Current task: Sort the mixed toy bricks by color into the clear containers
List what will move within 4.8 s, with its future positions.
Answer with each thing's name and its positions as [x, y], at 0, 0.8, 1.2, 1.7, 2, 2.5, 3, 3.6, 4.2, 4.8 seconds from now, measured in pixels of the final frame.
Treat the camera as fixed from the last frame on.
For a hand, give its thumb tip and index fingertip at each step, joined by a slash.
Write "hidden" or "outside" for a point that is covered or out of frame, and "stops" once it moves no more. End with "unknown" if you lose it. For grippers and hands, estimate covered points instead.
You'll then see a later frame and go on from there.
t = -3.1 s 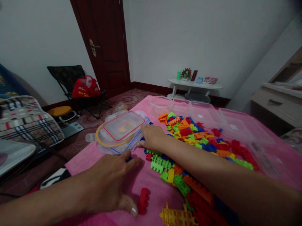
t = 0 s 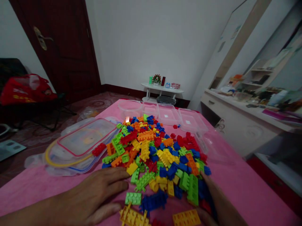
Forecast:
pile of mixed toy bricks: [156, 157] [143, 147] [144, 144] [143, 139] [145, 141] [148, 146] [153, 146] [156, 146] [157, 149] [157, 151]
left hand: [118, 210]/[133, 191] [143, 141]/[140, 148] unknown

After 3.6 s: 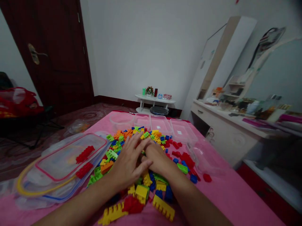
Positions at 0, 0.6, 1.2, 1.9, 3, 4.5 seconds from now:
small red brick: hidden hidden hidden hidden [156, 133] [147, 135]
left hand: [149, 160]/[150, 139] [150, 164]/[150, 148] [148, 166]/[151, 150] [137, 187]/[139, 183] [156, 136]/[155, 132] [154, 138]/[153, 134]
right hand: [139, 153]/[137, 144] [180, 150]/[177, 140] [182, 151]/[181, 150] [166, 161]/[162, 155] [164, 135]/[163, 129] [169, 138]/[167, 134]

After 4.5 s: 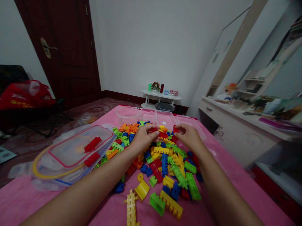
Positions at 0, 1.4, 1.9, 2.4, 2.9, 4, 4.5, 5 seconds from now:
small red brick: [153, 130] [147, 112] [150, 117] stops
small yellow bricks: hidden hidden [161, 152] [156, 156] [160, 147] [176, 121] [163, 119] [163, 119]
left hand: [161, 133]/[160, 129] [147, 97]/[148, 101] [155, 148]/[157, 134] [146, 144]/[151, 135] [144, 161]/[147, 156] unknown
right hand: [176, 134]/[175, 130] [193, 119]/[194, 114] [163, 143]/[161, 131] [163, 153]/[159, 149] [164, 148]/[164, 147] [174, 119]/[176, 120] [158, 132]/[159, 130] [157, 142]/[159, 141]

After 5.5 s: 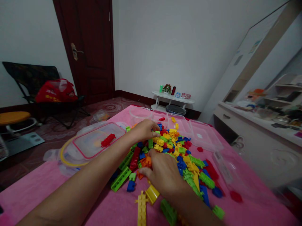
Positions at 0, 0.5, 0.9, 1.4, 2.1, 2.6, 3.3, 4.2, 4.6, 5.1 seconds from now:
handful of orange bricks: [145, 164] [202, 135] [214, 134] [238, 173] stops
handful of green bricks: hidden hidden hidden hidden [195, 152] [188, 142] [187, 132] [208, 124] [198, 133] [198, 133]
left hand: [158, 136]/[159, 131] [159, 139]/[160, 136] [160, 140]/[160, 137] [158, 145]/[161, 139] [157, 152]/[163, 142] [167, 157]/[175, 156] [170, 131]/[171, 128] [172, 137]/[173, 135] [164, 136]/[164, 134] [158, 138]/[159, 137]
right hand: [143, 168]/[148, 160] [201, 128]/[197, 125] [226, 126]/[214, 126] [215, 134]/[217, 135] [195, 158]/[198, 157] [183, 148]/[189, 151] [181, 138]/[178, 135] [199, 125]/[204, 126] [185, 142]/[182, 138] [191, 146]/[189, 142]

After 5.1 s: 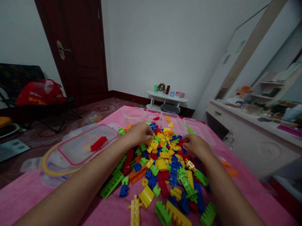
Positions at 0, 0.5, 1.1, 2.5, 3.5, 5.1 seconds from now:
handful of blue bricks: [153, 127] [153, 127] [153, 127] [156, 131] [150, 134] [133, 116]
left hand: [152, 138]/[153, 137] [154, 147]/[156, 146] [152, 144]/[154, 142] [156, 128]/[158, 131] [158, 127]/[158, 130] [130, 98]/[130, 102]
right hand: [185, 144]/[183, 140] [180, 151]/[176, 147] [176, 151]/[175, 149] [169, 147]/[172, 147] [169, 154]/[164, 146] [173, 135]/[171, 135]

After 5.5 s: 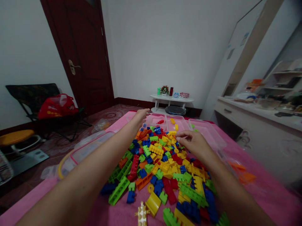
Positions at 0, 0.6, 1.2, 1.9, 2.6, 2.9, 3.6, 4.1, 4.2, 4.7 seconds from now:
long orange brick: [144, 181] [144, 181] [144, 181] [144, 181] [144, 181] [141, 182] [167, 136] [171, 139] [185, 131] [236, 162]
left hand: [153, 112]/[153, 112] [165, 147]/[171, 143] [170, 140]/[168, 142] [169, 137]/[164, 145] [161, 125]/[160, 132] [161, 127]/[160, 131] [165, 127]/[166, 137] [172, 137]/[173, 138] [172, 135]/[172, 137] [171, 136]/[169, 138]
right hand: [177, 138]/[175, 138] [171, 152]/[168, 140] [168, 151]/[165, 140] [168, 152]/[166, 140] [154, 170]/[151, 170] [142, 191]/[138, 171] [168, 138]/[168, 137] [176, 143]/[174, 142] [189, 136]/[188, 137] [227, 150]/[238, 157]

